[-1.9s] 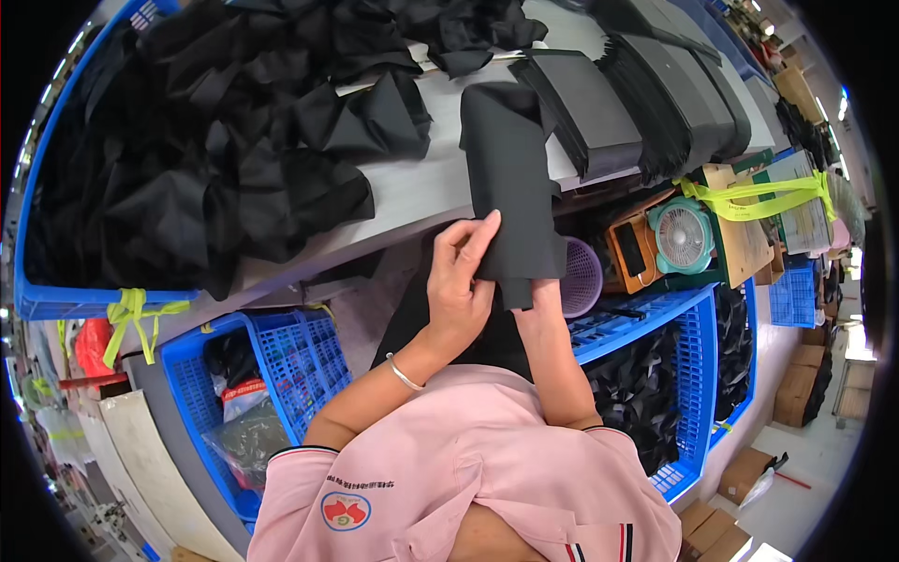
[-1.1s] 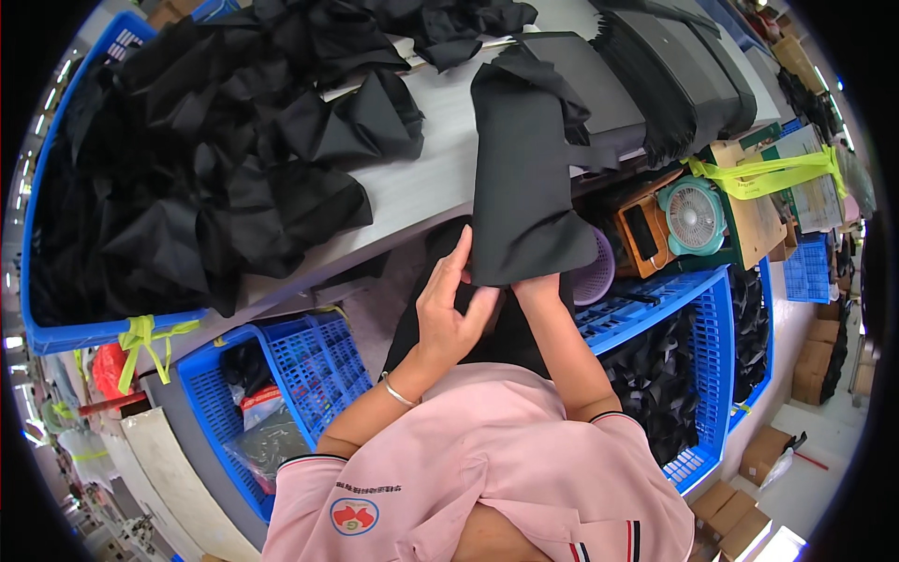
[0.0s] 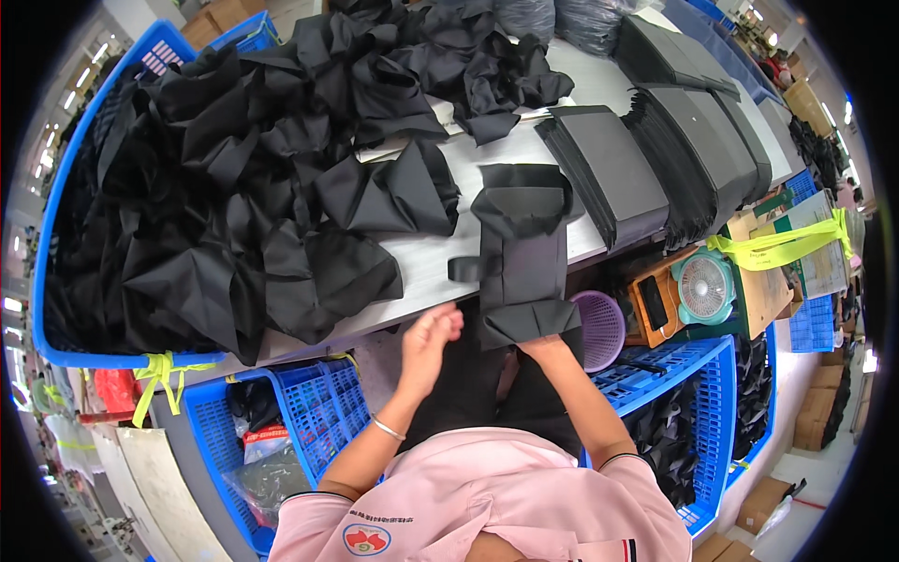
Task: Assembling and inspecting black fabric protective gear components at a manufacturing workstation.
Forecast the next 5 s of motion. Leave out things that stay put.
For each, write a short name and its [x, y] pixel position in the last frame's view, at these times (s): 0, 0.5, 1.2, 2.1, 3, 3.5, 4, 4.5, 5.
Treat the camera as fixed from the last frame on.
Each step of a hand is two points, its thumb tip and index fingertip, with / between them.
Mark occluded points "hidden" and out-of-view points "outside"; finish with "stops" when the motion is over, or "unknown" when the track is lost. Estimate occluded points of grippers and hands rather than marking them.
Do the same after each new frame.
black fabric sleeve with strap loop: [524, 256] [521, 265] [516, 267] [494, 283] [484, 275] [484, 282] [541, 304] [681, 446] hidden
left hand: [446, 318]/[454, 305] [463, 256]/[466, 242] [443, 263]/[437, 249] [433, 230]/[425, 236] [418, 221]/[416, 229] [418, 224]/[413, 230] [401, 200]/[408, 215] [445, 284]/[452, 278] [334, 313]/[281, 294]
right hand: [497, 312]/[496, 284] [529, 301]/[520, 269] [533, 303]/[519, 272] [525, 356]/[520, 335] [544, 322]/[540, 315] [516, 359]/[522, 361] [574, 354]/[575, 338] [676, 461]/[668, 454] [550, 339]/[549, 330]

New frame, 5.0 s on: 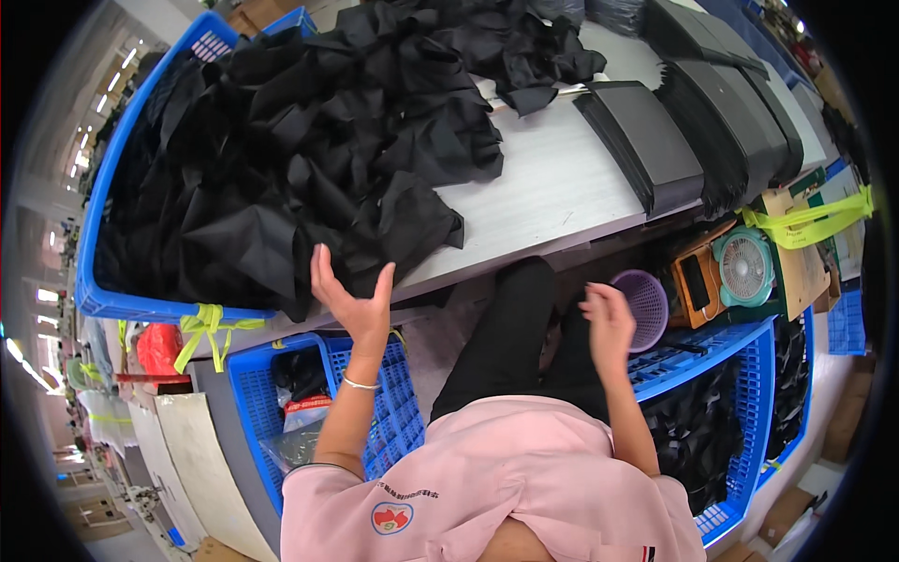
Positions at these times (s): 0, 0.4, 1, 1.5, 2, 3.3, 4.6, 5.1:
black fabric sleeve with strap loop: [400, 228] [451, 244] [546, 253] [613, 331] [596, 334] [581, 361] [541, 300] [520, 271]
left hand: [386, 267]/[336, 247] [502, 325]/[506, 308] [569, 289]/[570, 281] [621, 430]/[622, 426] [583, 277]/[578, 275] [557, 332]/[581, 326] [556, 295]/[567, 264] [555, 280]/[559, 240]
right hand: [593, 301]/[592, 292] [507, 282]/[511, 257] [558, 312]/[568, 298] [580, 338]/[580, 323] [570, 323]/[575, 303] [557, 266]/[556, 284] [608, 203]/[597, 195] [575, 271]/[588, 223]

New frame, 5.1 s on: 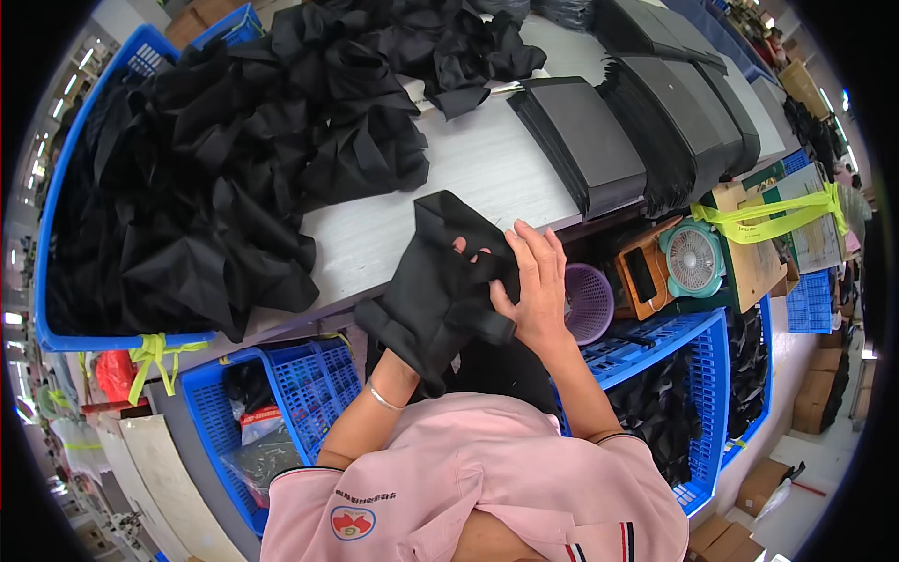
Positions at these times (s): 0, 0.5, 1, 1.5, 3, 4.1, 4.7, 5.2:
black fabric sleeve with strap loop: [438, 288] [456, 218] [476, 198] [472, 190] [467, 167] [467, 167] [463, 158] [490, 205]
flat black insert panel: hidden hidden hidden [588, 128] [588, 128] [430, 280] [501, 295] hidden
left hand: [478, 292]/[482, 251] [426, 255]/[438, 239] [415, 226]/[414, 214] [460, 217]/[477, 208] [418, 221]/[399, 190] [450, 302]/[465, 288] [449, 224]/[447, 206] [510, 302]/[542, 286]
right hand: [501, 280]/[511, 233] [555, 208]/[563, 204] [540, 250]/[534, 241] [502, 223]/[509, 215] [552, 177]/[571, 155] [495, 335]/[499, 329] [520, 336]/[524, 305] [494, 272]/[496, 249]

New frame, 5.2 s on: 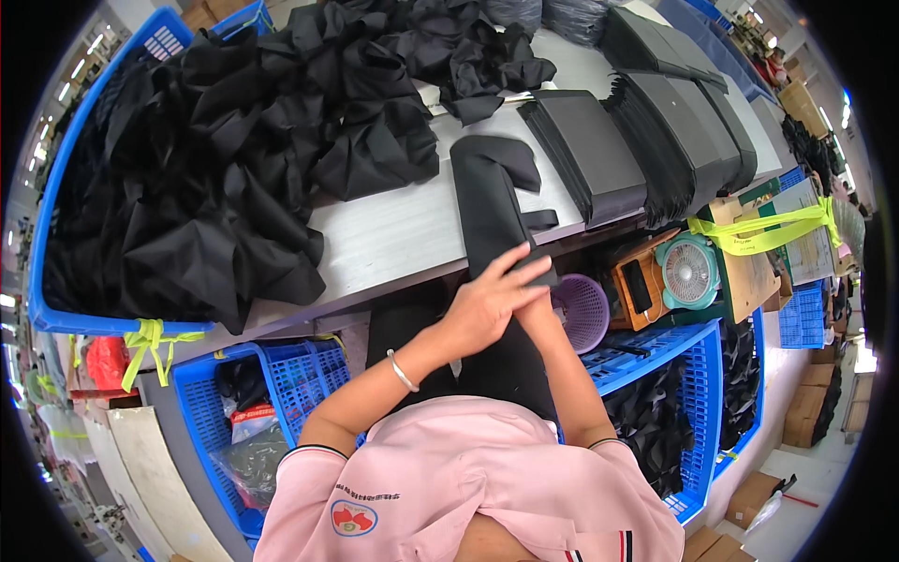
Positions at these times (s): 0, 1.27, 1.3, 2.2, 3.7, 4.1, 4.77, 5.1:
black fabric sleeve with strap loop: [496, 208] [504, 247] [504, 247] [519, 224] [482, 254] [467, 310] [620, 368] [681, 397]
left hand: [513, 302]/[545, 287] [465, 333]/[480, 288] [465, 332]/[479, 287] [468, 323]/[462, 284] [414, 291]/[420, 281] [439, 299]/[456, 294] [487, 327]/[495, 315] [460, 297]/[466, 286]
right hand: [496, 275]/[498, 253] [524, 276]/[509, 264] [524, 277]/[509, 264] [519, 274]/[506, 259] [458, 320]/[463, 307] [535, 311]/[545, 295] [658, 383]/[656, 377] [724, 411]/[733, 414]

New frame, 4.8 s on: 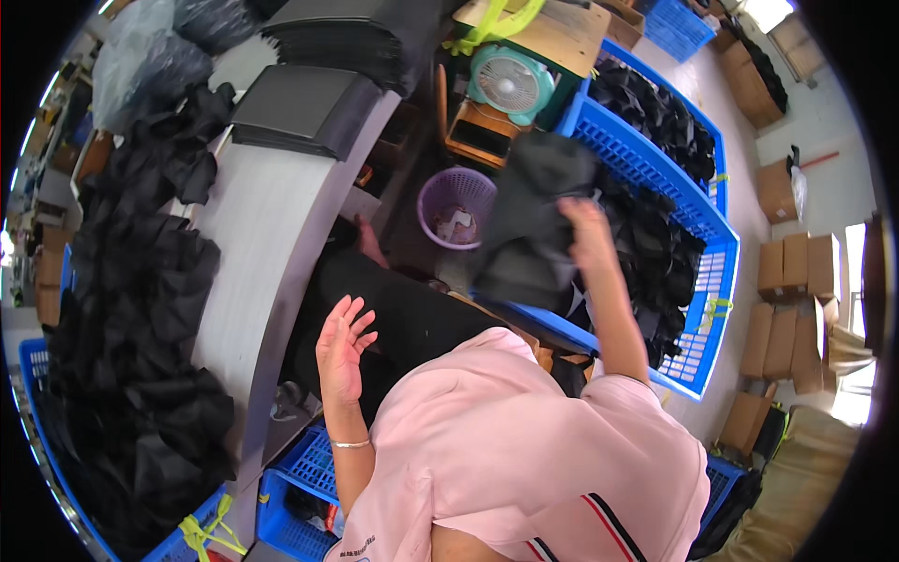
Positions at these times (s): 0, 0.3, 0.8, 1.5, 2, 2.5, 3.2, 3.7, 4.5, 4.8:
black fabric sleeve with strap loop: [534, 218] [621, 187] hidden hidden hidden hidden hidden hidden hidden hidden
black fabric sleeve with strap loop: [180, 274] [180, 274] [189, 277] [310, 283] [340, 247] [316, 254] [277, 333] [354, 355] [415, 384] [350, 373]
left hand: [343, 316]/[351, 297] [309, 313]/[312, 299] [199, 269]/[176, 266] [390, 345]/[380, 325] [278, 311]/[255, 282] [348, 316]/[339, 304] [218, 322]/[226, 319] [278, 333]/[297, 332] [427, 375]/[396, 348] [298, 421]/[271, 415]
right hand: [566, 202]/[563, 197] [670, 163]/[684, 157] [338, 285]/[318, 276] [338, 303]/[325, 297] [318, 264]/[305, 255] [306, 277]/[289, 269] [341, 342]/[345, 337] [359, 298]/[346, 298] [351, 411]/[364, 406] [343, 335]/[345, 333]

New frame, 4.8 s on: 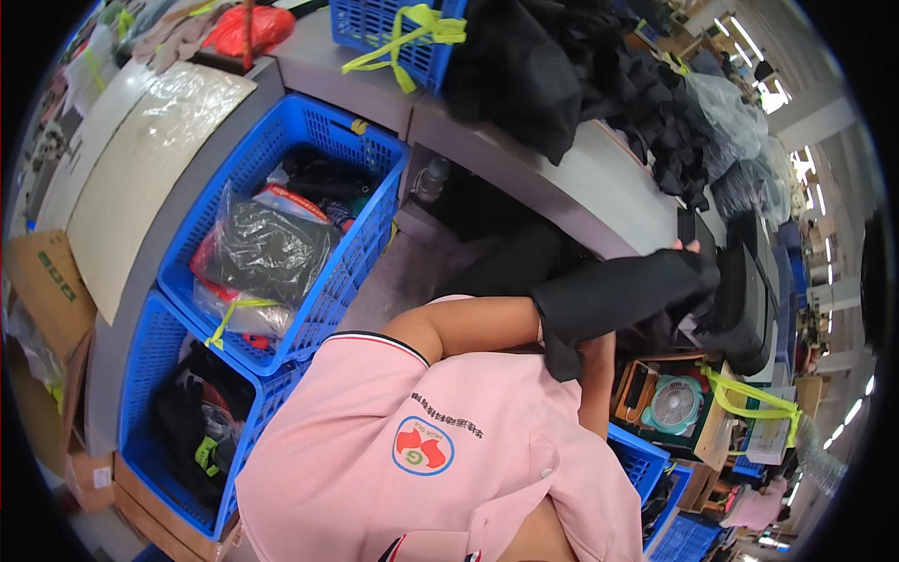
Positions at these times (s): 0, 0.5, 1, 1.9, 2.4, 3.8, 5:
black fabric sleeve with strap loop: [618, 295] [592, 278] [632, 271] [641, 204] [639, 193] [660, 186] [664, 187]
left hand: [653, 262]/[681, 254] [669, 299]/[680, 305] [649, 273]/[661, 270] [610, 209]/[616, 207] [596, 216]/[597, 214] [606, 175]/[609, 168] [653, 219]/[662, 202]
right hand: [605, 284]/[598, 285] [657, 298]/[662, 287] [669, 284]/[662, 272] [642, 267]/[649, 258] [675, 221]/[681, 220] [664, 244]/[670, 249] [699, 268]/[697, 275]

